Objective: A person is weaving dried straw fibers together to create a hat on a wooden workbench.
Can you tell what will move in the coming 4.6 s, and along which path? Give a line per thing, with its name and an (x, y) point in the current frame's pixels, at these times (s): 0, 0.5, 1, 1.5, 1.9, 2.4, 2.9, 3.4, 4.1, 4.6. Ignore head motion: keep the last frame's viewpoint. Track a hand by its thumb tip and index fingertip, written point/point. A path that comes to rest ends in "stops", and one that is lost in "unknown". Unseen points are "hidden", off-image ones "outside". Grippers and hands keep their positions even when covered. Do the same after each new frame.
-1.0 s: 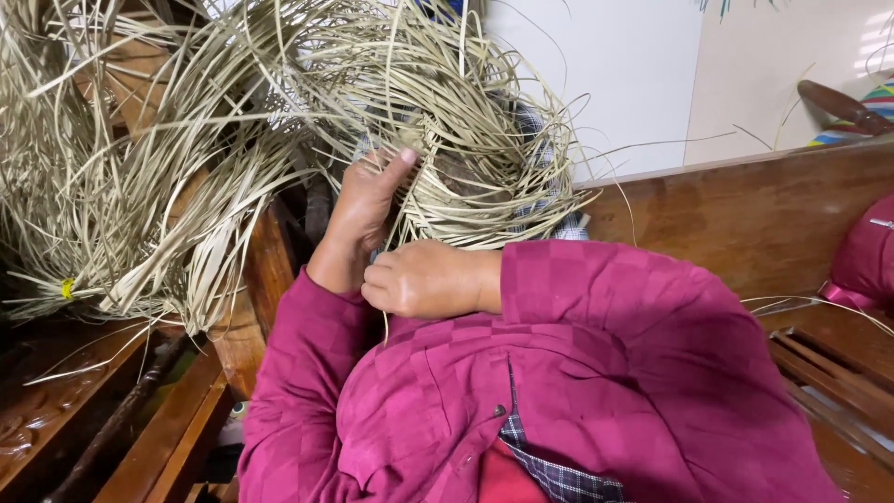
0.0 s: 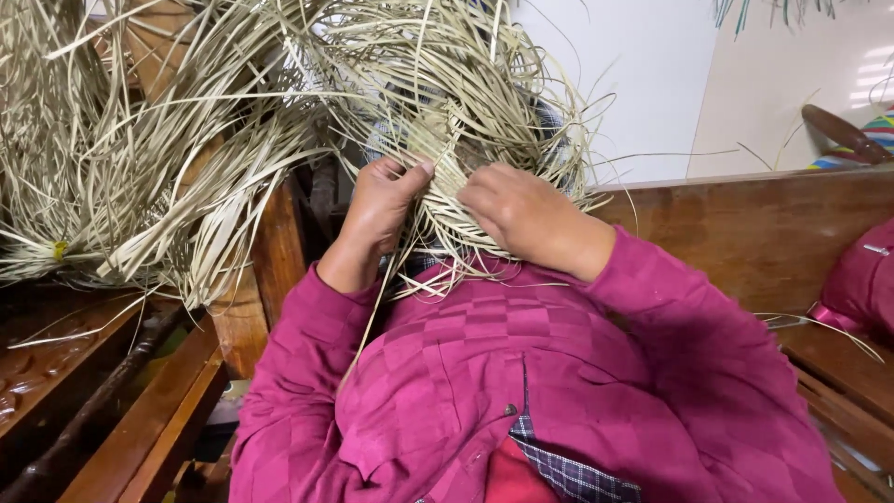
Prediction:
right hand: (471, 207)/(463, 198) (464, 184)/(459, 184) (402, 154)/(414, 150) (448, 196)/(458, 198) (447, 194)/(456, 197) (464, 174)/(461, 165) (460, 171)/(474, 172) (431, 143)/(402, 138) (424, 150)/(420, 145) (459, 185)/(459, 178)

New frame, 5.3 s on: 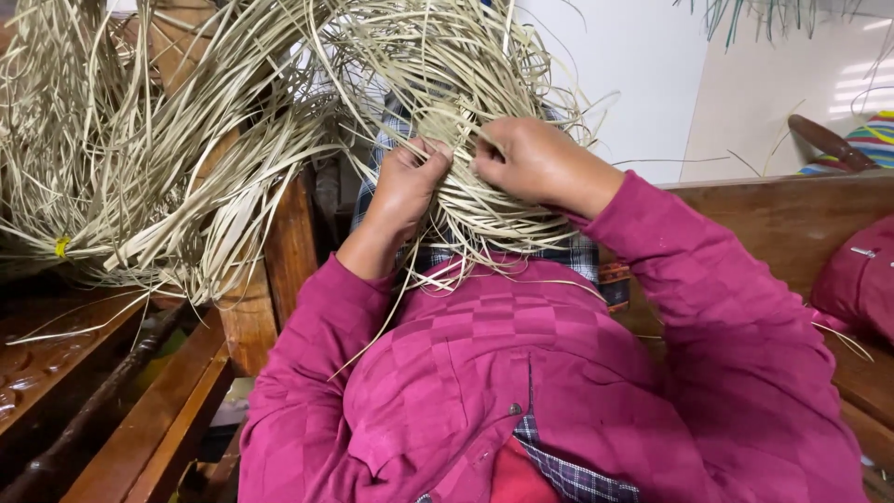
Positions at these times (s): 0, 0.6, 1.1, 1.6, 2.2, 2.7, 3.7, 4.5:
left hand: (454, 143)/(457, 149) (452, 150)/(458, 147) (446, 149)/(453, 128) (457, 139)/(461, 143) stops
right hand: (477, 173)/(486, 178) (440, 129)/(422, 118) (440, 137)/(441, 112) (467, 151)/(468, 141) (481, 174)/(487, 160) (454, 120)/(433, 115) (479, 182)/(488, 179) (493, 151)/(502, 137)

